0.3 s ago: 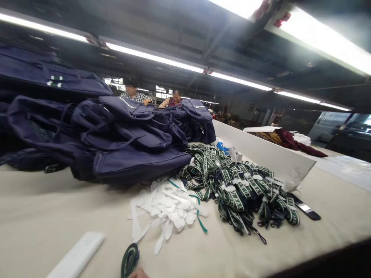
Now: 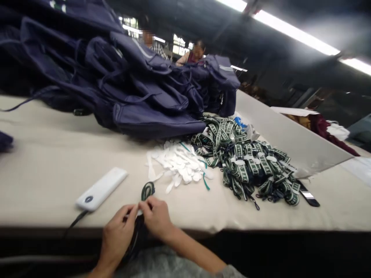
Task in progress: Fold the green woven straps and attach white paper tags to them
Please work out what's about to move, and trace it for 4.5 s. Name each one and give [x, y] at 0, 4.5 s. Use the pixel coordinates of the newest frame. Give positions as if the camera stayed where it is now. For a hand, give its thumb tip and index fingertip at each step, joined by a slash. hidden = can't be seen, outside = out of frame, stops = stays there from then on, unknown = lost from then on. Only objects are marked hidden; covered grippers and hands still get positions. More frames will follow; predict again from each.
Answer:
left hand: [137, 209]/[138, 211] [153, 197]/[148, 189]
right hand: [141, 204]/[144, 214] outside

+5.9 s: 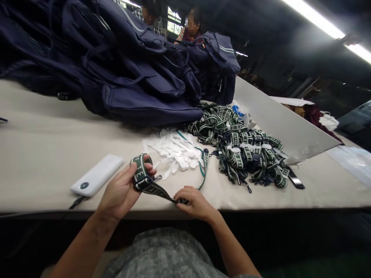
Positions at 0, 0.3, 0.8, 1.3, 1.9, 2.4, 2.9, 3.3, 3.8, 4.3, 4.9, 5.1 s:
green woven strap: [150, 185] [163, 164] [213, 124] [167, 139] [123, 150] [121, 144] [122, 159] [110, 169] [93, 164] [140, 170] [149, 176] [138, 183]
left hand: [138, 164]/[148, 157] [140, 147]/[149, 140] unknown
right hand: [177, 206]/[176, 203] [197, 172]/[195, 173] [265, 141]/[247, 151] [177, 121]/[180, 142] [139, 166]/[143, 167] [129, 156]/[135, 155] [141, 168]/[133, 178] [142, 188]/[133, 205] [167, 184]/[165, 189] [178, 164]/[180, 177] [175, 173]/[178, 181] [166, 183]/[170, 188]

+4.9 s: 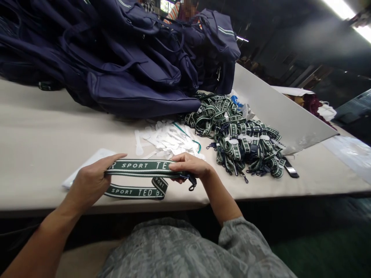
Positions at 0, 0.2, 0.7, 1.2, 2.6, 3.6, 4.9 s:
green woven strap: [142, 171] [130, 179] [144, 176] [138, 168] [121, 169] [115, 168] [120, 165]
left hand: [108, 171]/[124, 156] [99, 169]/[113, 151] [121, 182]/[130, 171] [142, 187]/[165, 181] [108, 147]/[107, 140] [111, 157]/[114, 145] [122, 142]/[119, 139]
right hand: [169, 168]/[172, 175] [161, 177]/[165, 182] [178, 156]/[180, 162] [148, 120]/[119, 94] [149, 188]/[136, 171] [130, 189]/[119, 175] [124, 178]/[129, 176]

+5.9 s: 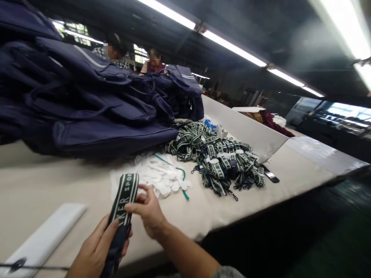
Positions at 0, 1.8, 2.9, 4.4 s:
green woven strap: [122, 216] outside outside [97, 258]
white paper tag: hidden [114, 189] [82, 234] [80, 263]
left hand: [124, 218]/[127, 222] outside outside/[44, 273] [85, 260]/[89, 259]
right hand: [124, 211]/[138, 188] [110, 190]/[116, 186] [50, 252]/[52, 259] [85, 257]/[85, 264]

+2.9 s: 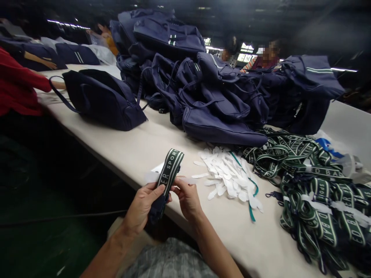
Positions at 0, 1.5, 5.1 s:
green woven strap: [165, 181] [181, 199] hidden
white paper tag: [187, 181] [175, 194] hidden
left hand: [166, 184]/[169, 186] [177, 195]/[177, 196] unknown
right hand: [175, 179]/[174, 183] [178, 193]/[176, 197] unknown

